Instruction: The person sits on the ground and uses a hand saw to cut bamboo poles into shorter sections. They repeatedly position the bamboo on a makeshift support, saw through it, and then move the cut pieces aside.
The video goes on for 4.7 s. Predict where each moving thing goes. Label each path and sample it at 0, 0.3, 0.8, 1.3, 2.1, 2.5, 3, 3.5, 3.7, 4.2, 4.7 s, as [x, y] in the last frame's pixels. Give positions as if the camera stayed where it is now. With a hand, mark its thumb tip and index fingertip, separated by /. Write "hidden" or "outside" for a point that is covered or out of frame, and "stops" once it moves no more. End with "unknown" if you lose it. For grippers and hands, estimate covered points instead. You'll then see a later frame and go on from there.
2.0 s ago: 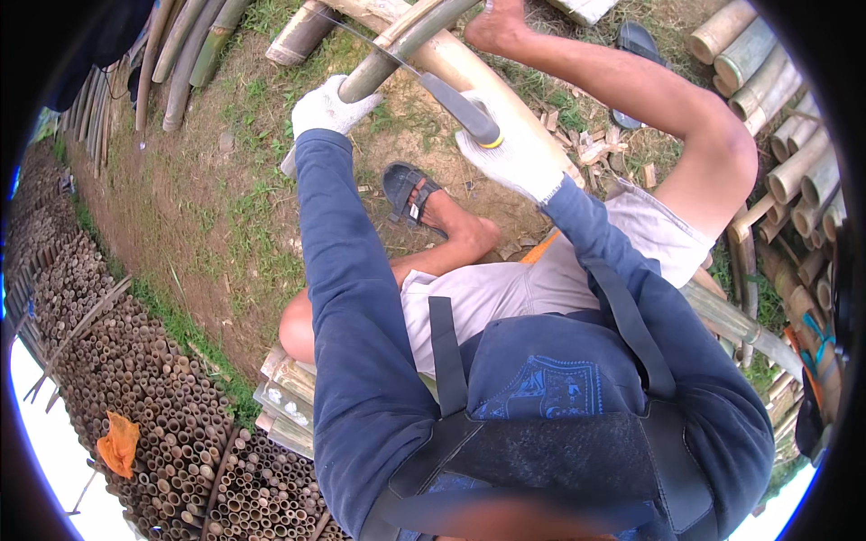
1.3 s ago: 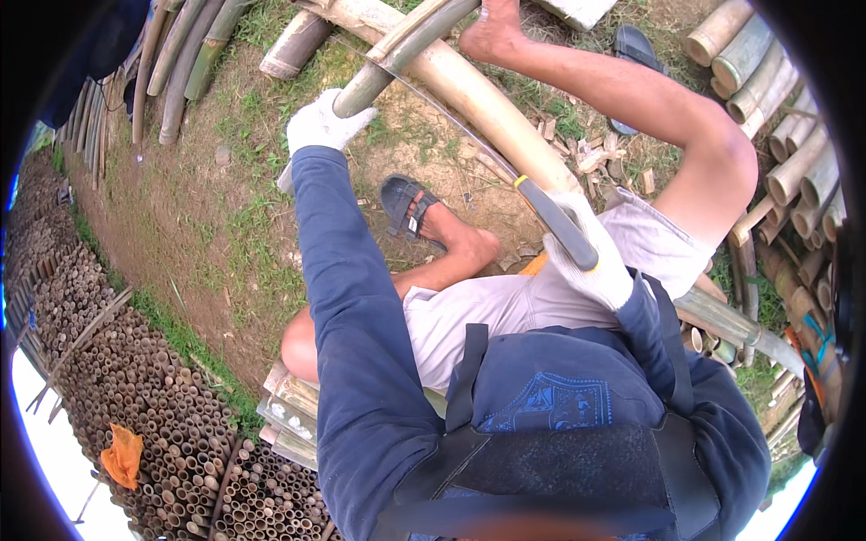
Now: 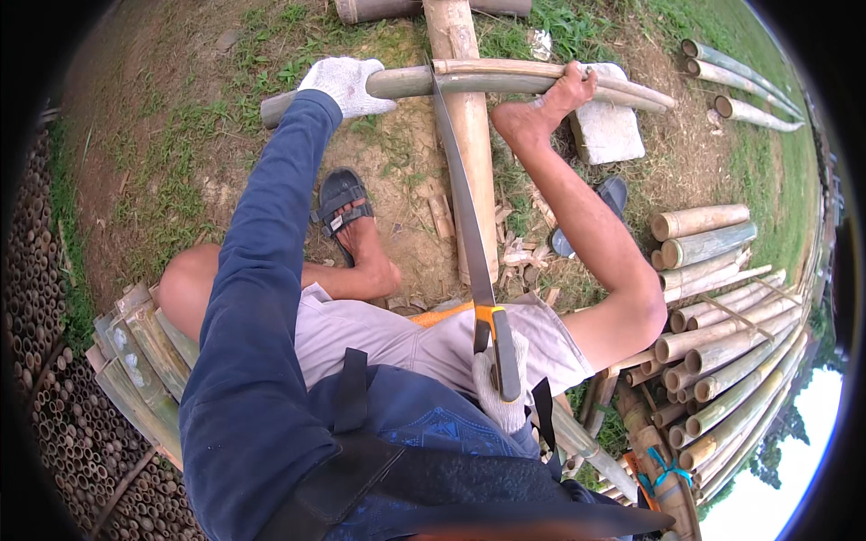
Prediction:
hand saw with yellow and black handle: [474, 250] [439, 84] [442, 127] [465, 232] [429, 87] [461, 227] [466, 252] [443, 147] [467, 249] [449, 192] [424, 94]
green bamboo pole: [530, 84] [531, 89] [527, 87] [528, 86] [561, 106] [535, 87] [535, 90] [555, 115] [538, 96] [562, 118] [647, 300]
right hand: [477, 339]/[493, 315] [441, 174]/[458, 153] [446, 220]/[463, 195] [470, 310]/[485, 281] [434, 177]/[452, 153] [471, 313]/[486, 281] [474, 338]/[490, 308] [451, 240]/[470, 213] [475, 342]/[492, 314] [458, 279]/[478, 251] [425, 173]/[446, 150]

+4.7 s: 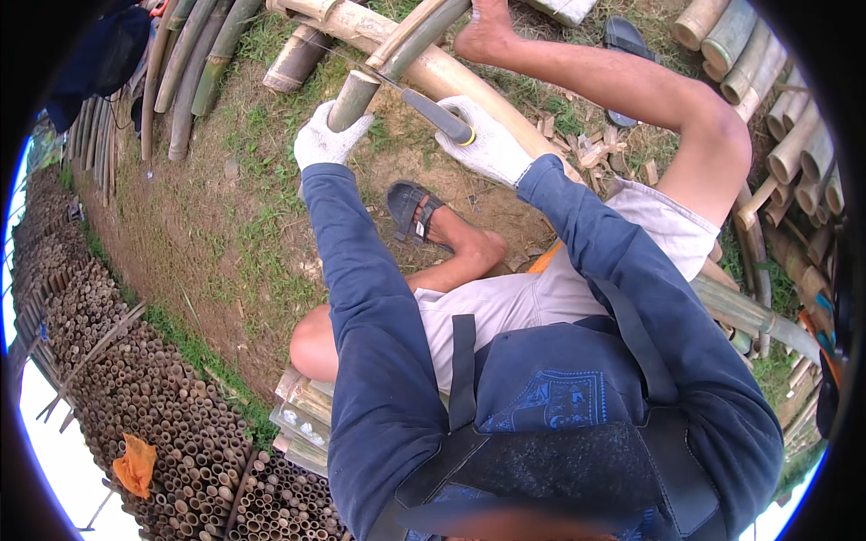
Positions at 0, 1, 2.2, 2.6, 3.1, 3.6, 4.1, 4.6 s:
hand saw with yellow and black handle: [395, 87] [416, 128] stops
green bamboo pole: [430, 30] [430, 30] [430, 30] [430, 30] [430, 30] outside [597, 14] [764, 53]
short green bamboo section: [334, 128] [434, 118] [720, 249] [758, 341] [692, 341] stops
left hand: [371, 119]/[339, 104] [411, 83]/[421, 87] [373, 93]/[376, 97] [381, 93]/[370, 90] [392, 87]/[361, 80] [413, 71]/[390, 68] [472, 141]/[461, 123] [458, 134]/[441, 117]
right hand: [444, 144]/[444, 114] [463, 175]/[457, 157] [722, 298]/[716, 279] [751, 350]/[749, 344] [681, 273]/[702, 269] [593, 169]/[598, 141] [493, 78]/[483, 70] [708, 68]/[716, 66]

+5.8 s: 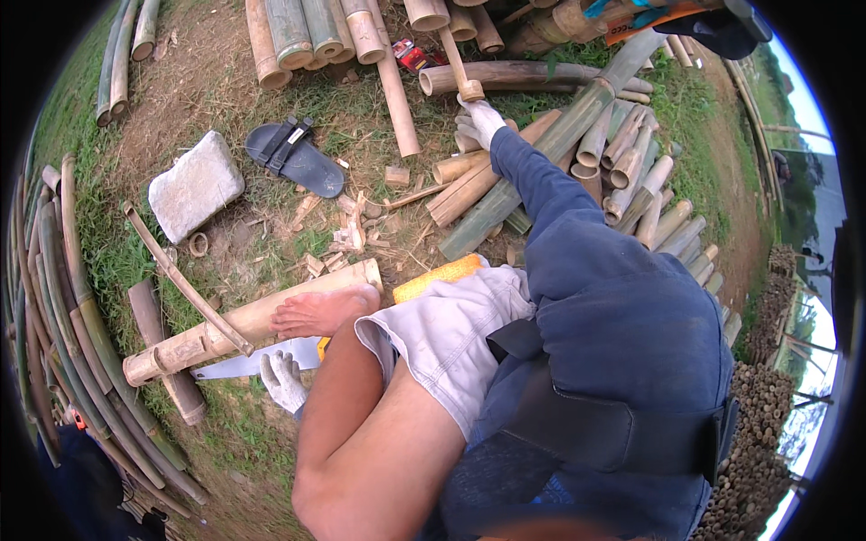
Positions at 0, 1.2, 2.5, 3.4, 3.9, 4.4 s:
long brown bamboo pole: [534, 76] [518, 114] [440, 158] [376, 228] [337, 294] [225, 370]
left hand: [273, 359]/[263, 356] [275, 353]/[265, 351] [276, 359]/[265, 356] [307, 367]/[272, 338] [293, 446]/[262, 434] [304, 468]/[279, 473]
right hand: [456, 100]/[462, 101] [422, 130]/[415, 151] [426, 139]/[409, 157] [401, 184]/[381, 200] [352, 224]/[344, 241] [199, 292]/[206, 290]

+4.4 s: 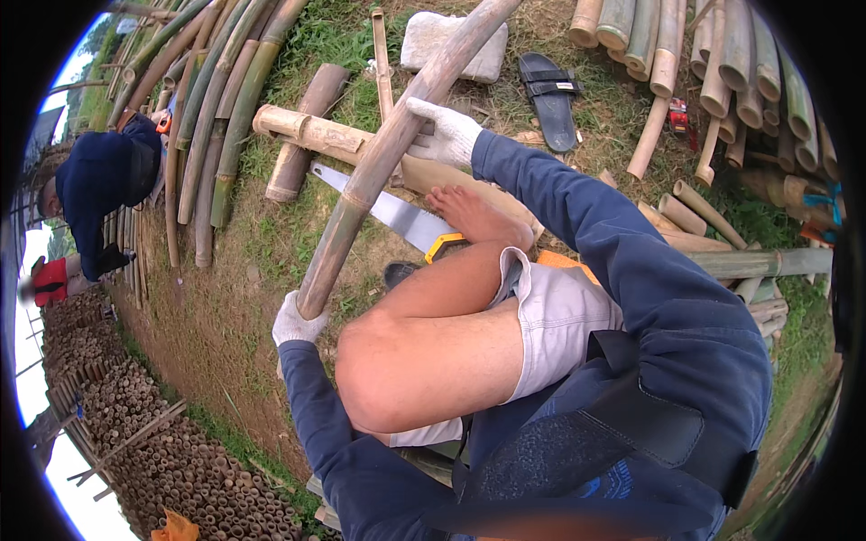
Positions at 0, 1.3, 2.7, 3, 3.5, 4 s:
thin pale bamboo measuring stick: [383, 74] [482, 138] [485, 23] [459, 39] [424, 67] [451, 62]
long brown bamboo pole: [372, 173] [347, 177] [376, 139] [366, 165] [360, 186] [371, 147]
left hand: [326, 311]/[301, 295] [328, 278]/[298, 258] [349, 280]/[320, 255] stops
right hand: [409, 105]/[406, 114] [557, 167]/[529, 173] [471, 76]/[494, 75] [432, 98]/[468, 76] [376, 129]/[423, 90] [406, 142]/[448, 113]

